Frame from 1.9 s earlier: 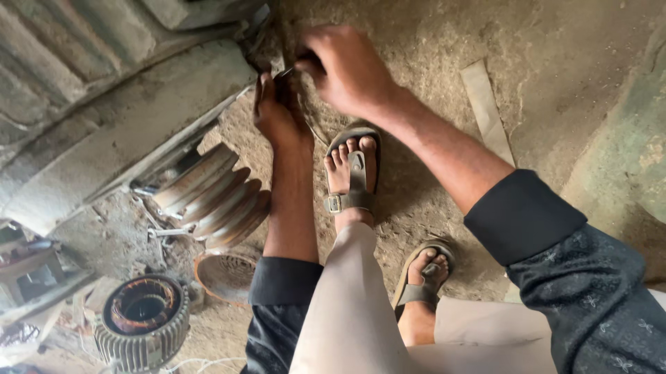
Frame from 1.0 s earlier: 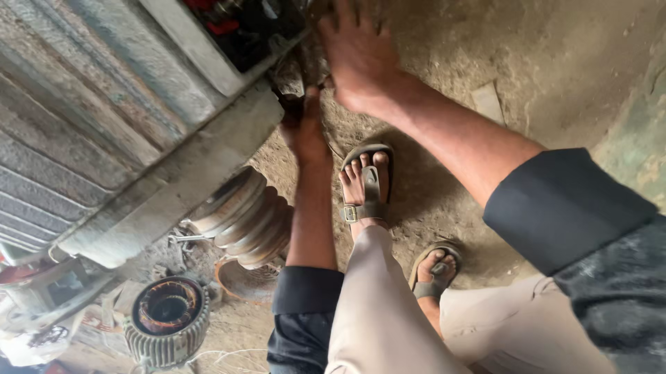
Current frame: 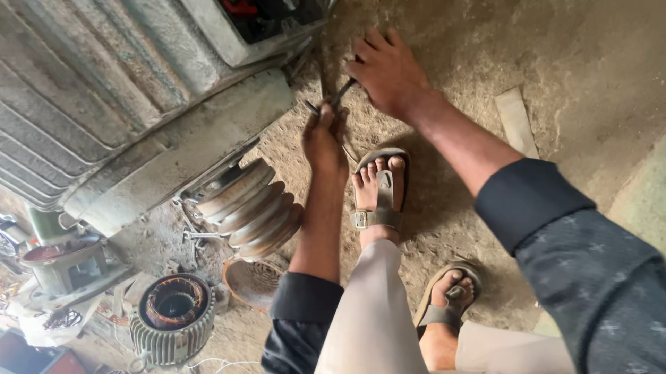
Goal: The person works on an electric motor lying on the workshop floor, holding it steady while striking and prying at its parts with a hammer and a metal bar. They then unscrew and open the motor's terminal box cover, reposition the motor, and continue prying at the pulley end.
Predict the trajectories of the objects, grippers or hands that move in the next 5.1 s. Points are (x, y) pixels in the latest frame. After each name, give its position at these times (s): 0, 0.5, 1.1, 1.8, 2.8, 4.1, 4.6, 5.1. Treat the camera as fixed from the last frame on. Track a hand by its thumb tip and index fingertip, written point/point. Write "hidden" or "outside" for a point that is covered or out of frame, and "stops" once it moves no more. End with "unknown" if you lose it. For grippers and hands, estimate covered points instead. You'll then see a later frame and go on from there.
black L-shaped hex key: (340, 93) (323, 94) (310, 99) (327, 102) (324, 83) (315, 94) (309, 101) (319, 98)
left hand: (321, 99)/(328, 92) (301, 97)/(309, 84) (318, 99)/(316, 91) (337, 78)/(329, 91) (312, 96)/(309, 91) (297, 95)/(307, 86) (323, 99)/(316, 93) (334, 71)/(316, 84)
right hand: (361, 77)/(346, 62) (342, 87)/(341, 84) (345, 87)/(346, 86) unknown

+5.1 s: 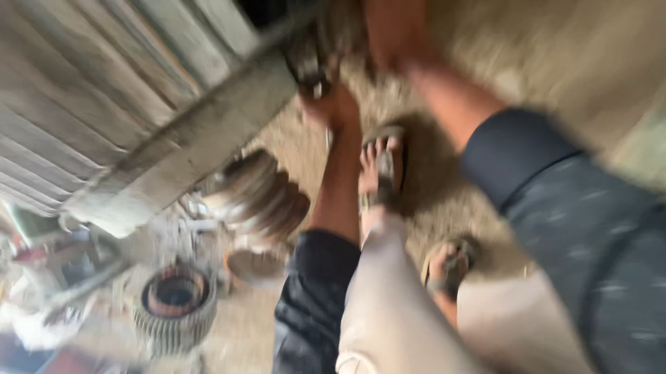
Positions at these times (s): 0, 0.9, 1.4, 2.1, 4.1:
black L-shaped hex key: (315, 79) (335, 75) (314, 75) (310, 76) hidden
left hand: (329, 50)/(311, 64) (307, 83)/(313, 72) (294, 80)/(303, 63) (289, 75)/(296, 61) (356, 73)/(355, 82)
right hand: (347, 54)/outside (359, 65)/(343, 48) (332, 70)/(336, 66) (330, 70)/(336, 65) (373, 69)/outside

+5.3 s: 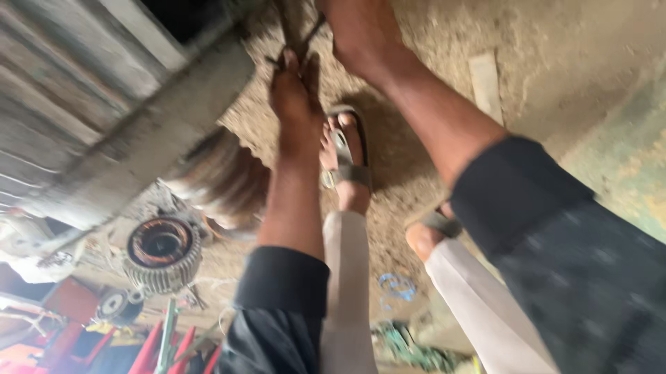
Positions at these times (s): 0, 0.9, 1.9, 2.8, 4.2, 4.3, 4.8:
black L-shaped hex key: (310, 35) (288, 65) (300, 48) hidden (329, 31) (328, 34) (303, 38)
hammer with black pipe handle: hidden hidden hidden hidden (532, 50) (499, 39) (425, 24)
left hand: (279, 48)/(287, 40) (265, 66)/(273, 47) (320, 124)/(336, 116) (228, 131)/(225, 138) (322, 55)/(332, 35) (319, 50)/(329, 32) (290, 75)/(309, 50)
right hand: (338, 27)/(328, 19) (295, 69)/(295, 65) (393, 75)/(404, 63) (436, 253)/(439, 237) outside outside outside

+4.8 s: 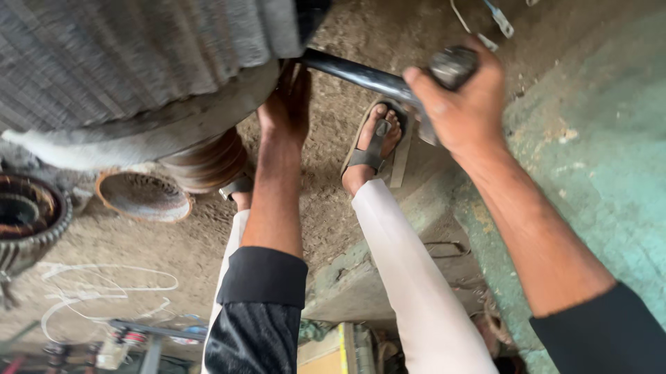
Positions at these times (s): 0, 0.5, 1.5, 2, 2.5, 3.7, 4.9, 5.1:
black L-shaped hex key: (299, 55) (288, 56) hidden hidden (296, 75) hidden (282, 65) (270, 60)
hammer with black pipe handle: (393, 86) (417, 72) (408, 6) (401, 16) (391, 29) (396, 22) stops
left hand: (259, 70)/(279, 55) (297, 65)/(300, 51) (320, 67)/(304, 57) (239, 54)/(247, 41) (254, 72)/(261, 64) (231, 51)/(234, 41) (241, 63)/(238, 48) (239, 60)/(244, 50)
right hand: (410, 69)/(435, 65) (413, 48)/(438, 37) outside unknown

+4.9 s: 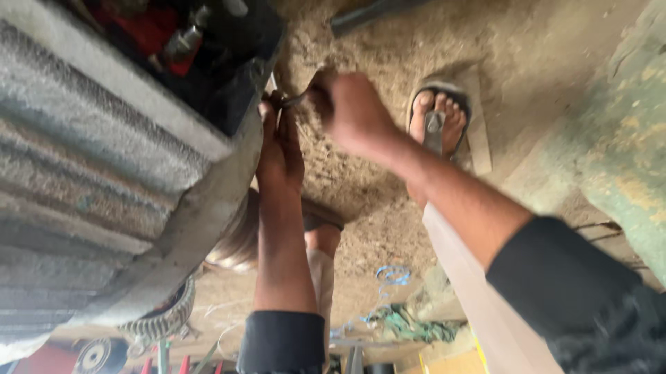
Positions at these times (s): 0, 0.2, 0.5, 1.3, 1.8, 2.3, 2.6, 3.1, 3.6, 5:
black L-shaped hex key: (293, 100) (276, 103) hidden hidden hidden hidden hidden hidden hidden hidden
hammer with black pipe handle: (385, 10) (385, 10) (385, 10) (385, 10) (385, 10) outside (411, 79) hidden outside (320, 372)
left hand: (261, 108)/(255, 93) (258, 107)/(259, 93) (251, 107)/(254, 91) (252, 122)/(262, 99) (263, 117)/(269, 96) (269, 113)/(273, 94) (269, 108)/(272, 86) (275, 101)/(280, 76) (281, 96)/(286, 69) (277, 275)/(272, 265)
right hand: (304, 95)/(310, 97) (279, 119)/(283, 114) (271, 135)/(266, 109) (269, 129)/(265, 103) outside outside outside (566, 223)/(624, 199) (448, 253)/(503, 231) (391, 114)/(418, 79)

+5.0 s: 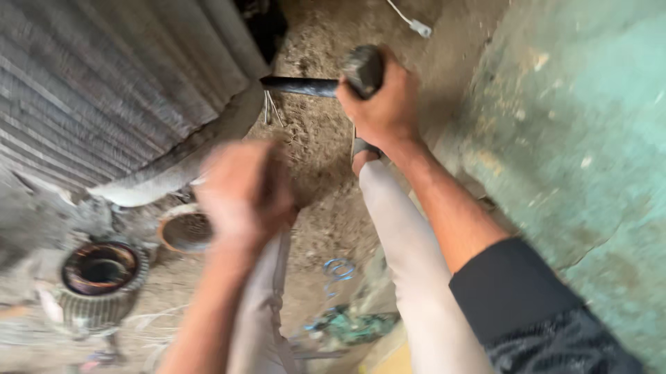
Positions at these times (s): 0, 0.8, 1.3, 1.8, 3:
black L-shaped hex key: hidden (258, 74) (240, 84) hidden hidden
hammer with black pipe handle: (331, 87) (362, 50) (350, 42) hidden hidden
left hand: (275, 164)/(276, 150) (125, 89)/(51, 19) (130, 92)/(44, 26) (153, 76)/(96, 7) (152, 104)/(118, 42)
right hand: (344, 80)/(358, 62) (354, 52)/(362, 46) (356, 39)/(366, 55) unknown

